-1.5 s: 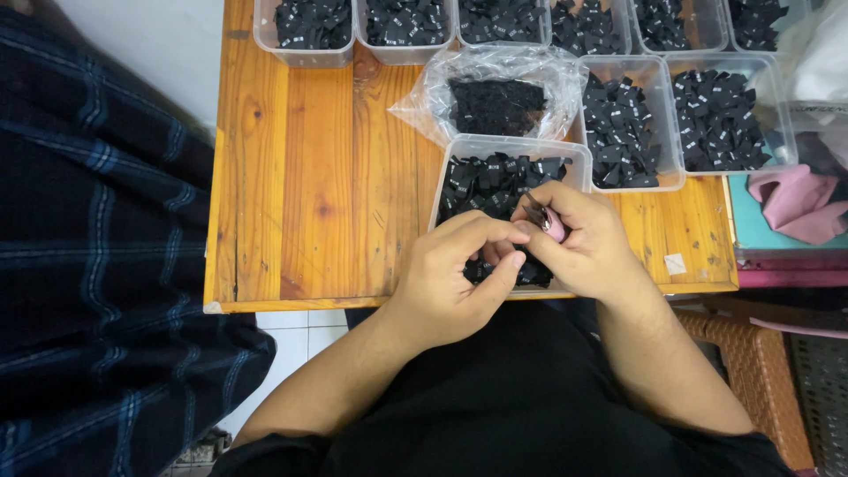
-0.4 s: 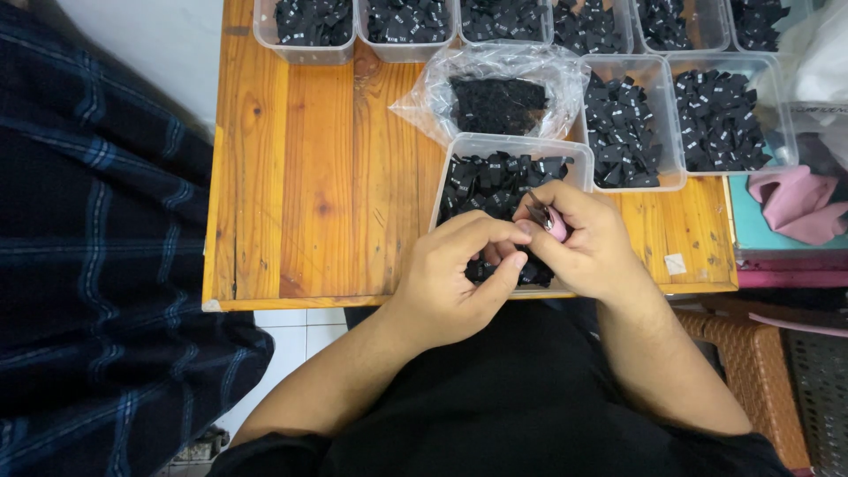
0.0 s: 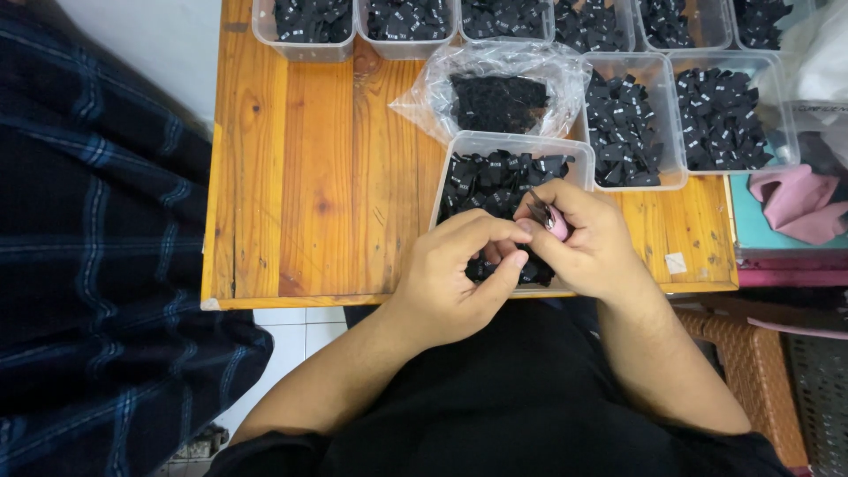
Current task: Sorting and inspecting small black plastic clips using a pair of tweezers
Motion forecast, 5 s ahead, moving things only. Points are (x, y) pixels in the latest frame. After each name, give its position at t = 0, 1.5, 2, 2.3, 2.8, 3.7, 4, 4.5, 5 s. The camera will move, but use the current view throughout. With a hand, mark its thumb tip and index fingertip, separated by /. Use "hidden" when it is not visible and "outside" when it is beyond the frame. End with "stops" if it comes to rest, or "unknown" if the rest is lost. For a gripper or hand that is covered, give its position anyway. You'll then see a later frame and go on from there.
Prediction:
left hand: (523, 250)/(531, 239) (523, 248)/(532, 240) (525, 250)/(532, 241) (525, 248)/(530, 240) (525, 249)/(531, 241) (521, 247)/(531, 239) (523, 246)/(531, 238) (518, 244)/(527, 239) (509, 233)/(515, 236)

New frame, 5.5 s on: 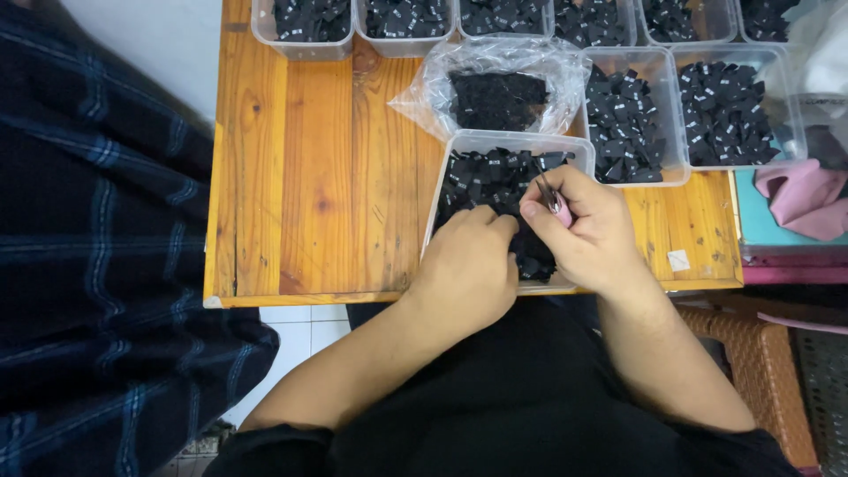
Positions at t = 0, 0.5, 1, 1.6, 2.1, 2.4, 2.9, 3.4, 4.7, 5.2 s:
left hand: (506, 257)/(511, 233) (512, 216)/(505, 195) (512, 217)/(507, 193) (499, 217)/(498, 183) (497, 214)/(502, 189) (479, 216)/(502, 193) (498, 218)/(502, 191) (499, 205)/(519, 192) (501, 214)/(512, 202) (505, 217)/(504, 201)

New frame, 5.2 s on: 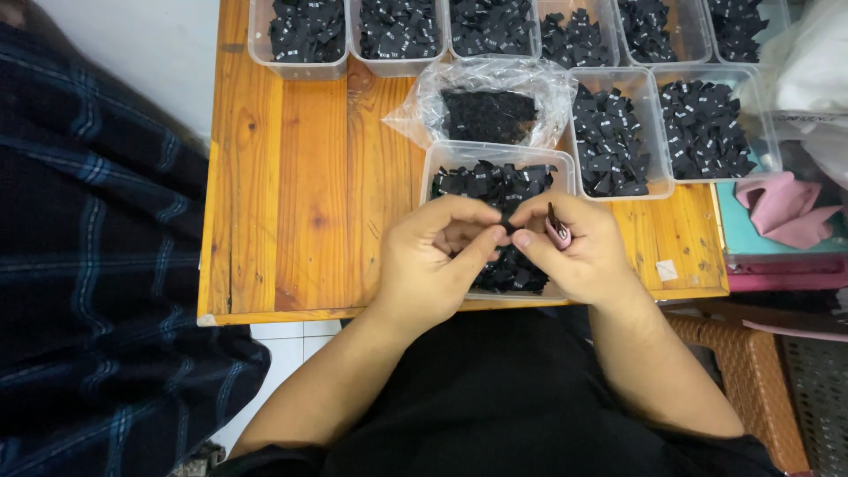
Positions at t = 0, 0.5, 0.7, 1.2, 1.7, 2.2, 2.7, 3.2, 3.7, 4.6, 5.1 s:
pink-handled snips: (558, 231) (567, 223) (561, 224) (564, 226) (522, 211) (509, 218) (511, 218) (553, 223) (561, 220) (615, 24) (607, 39)
small black label piece: (507, 227) (511, 221) (509, 220) (513, 222) (482, 202) (487, 206) (488, 207) (503, 221) (506, 232) (598, 30) hidden
left hand: (500, 233)/(498, 216) (497, 230)/(500, 217) (495, 221)/(504, 211) (503, 225)/(507, 219) (472, 202)/(481, 195) (481, 204)/(488, 205) (480, 202)/(486, 207) (500, 229)/(499, 206) (512, 241)/(497, 203) (466, 266)/(475, 247) (490, 222)/(503, 211)
right hand: (512, 231)/(512, 221) (525, 216)/(521, 216) (520, 224)/(516, 217) (518, 224)/(521, 219) (528, 209)/(493, 204) (512, 220)/(496, 225) (511, 214)/(494, 226) (510, 232)/(509, 222) (513, 226)/(511, 227) (601, 31)/(607, 10) (598, 42)/outside

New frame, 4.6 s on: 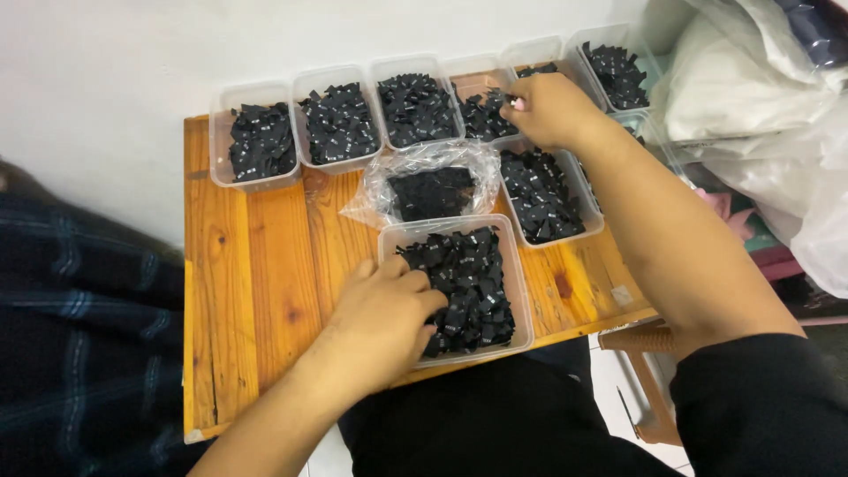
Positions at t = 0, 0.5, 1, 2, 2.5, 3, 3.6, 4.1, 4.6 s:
pink-handled snips: (515, 102) (509, 117) (501, 266) (490, 270) (458, 275) (454, 280) stops
small black label piece: hidden hidden (437, 265) (454, 273) (440, 273) (440, 278) (440, 279) stops
left hand: (432, 330)/(437, 311) (439, 288)/(451, 276) (437, 282)/(432, 244) (439, 279)/(441, 268) (430, 275)/(435, 268) (432, 280)/(436, 272) (432, 282)/(437, 274) (434, 282)/(438, 276) (435, 285)/(442, 279)
right hand: (505, 110)/(507, 92) (502, 121)/(491, 86) (463, 278)/(452, 253) (464, 279)/(450, 265) (463, 287)/(454, 282) (458, 290)/(452, 287) stops

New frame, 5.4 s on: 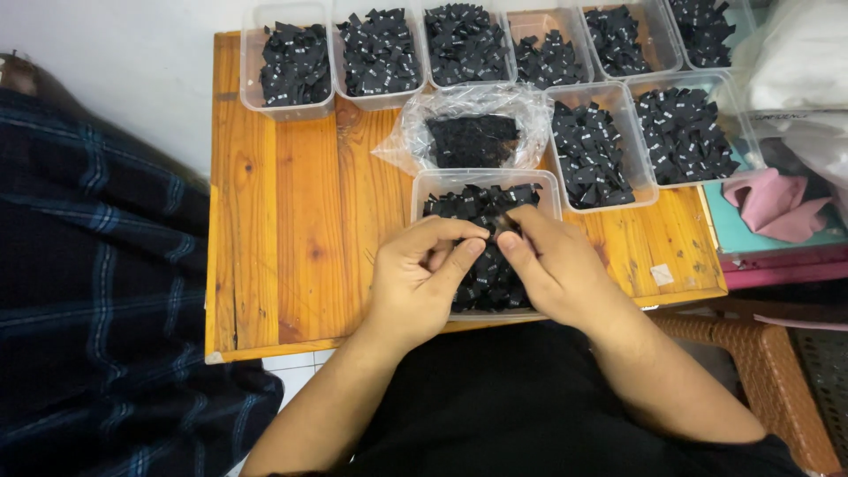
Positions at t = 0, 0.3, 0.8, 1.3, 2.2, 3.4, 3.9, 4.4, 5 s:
pink-handled snips: (509, 227) (527, 223) (542, 230) (547, 238) (607, 71) (579, 197) (560, 226) (540, 235) (549, 231)
small black label piece: (490, 240) (492, 244) (473, 237) (496, 253) (569, 96) hidden hidden hidden hidden
left hand: (481, 240)/(483, 235) (480, 246)/(485, 238) (470, 249)/(460, 202) (488, 264)/(485, 214) (469, 245)/(472, 232) (440, 226)/(446, 222) (440, 221)/(451, 223) (442, 218)/(458, 222) (482, 236)/(489, 201)
right hand: (507, 234)/(499, 233) (509, 228)/(504, 225) (508, 233)/(502, 228) (503, 245)/(502, 241) (569, 81)/(570, 91) (562, 206)/(529, 207) (543, 230)/(514, 231) (521, 237)/(498, 237) (527, 234)/(505, 235)

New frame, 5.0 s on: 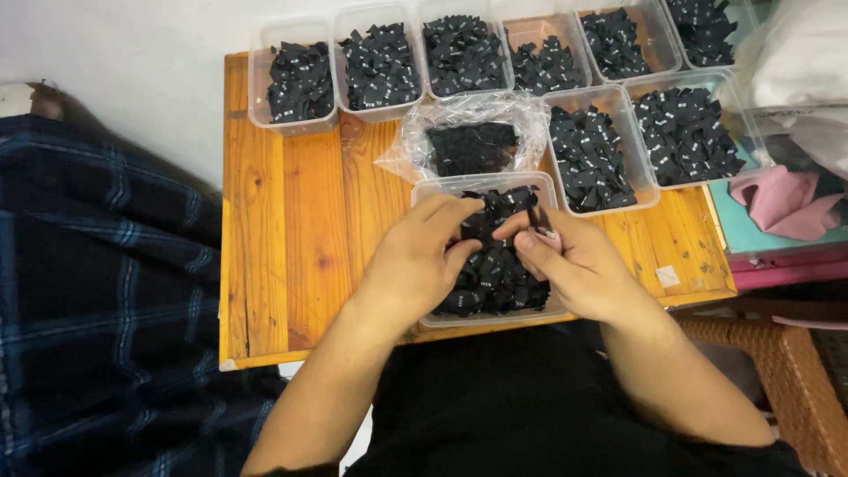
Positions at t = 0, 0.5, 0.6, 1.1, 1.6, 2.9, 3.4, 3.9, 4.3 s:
pink-handled snips: (546, 232) (537, 234) (533, 238) (547, 235) (531, 245) (554, 241) (546, 249) (519, 249) (499, 252)
small black label piece: (474, 231) (489, 244) (491, 243) (485, 253) (484, 258) (497, 244) (495, 250) (475, 230) (475, 240)
left hand: (480, 239)/(486, 205) (492, 262)/(488, 208) (493, 265)/(489, 206) (489, 268)/(484, 210) (489, 269)/(490, 224) (486, 248)/(483, 237) (492, 251)/(488, 246) (469, 238)/(475, 222) (467, 243)/(478, 233)
right hand: (524, 236)/(503, 237) (500, 252)/(497, 228) (495, 257)/(492, 230) (507, 246)/(506, 239) (492, 261)/(491, 253) (504, 247)/(503, 239) (499, 258)/(501, 251) (527, 248)/(496, 258) (509, 263)/(495, 268)

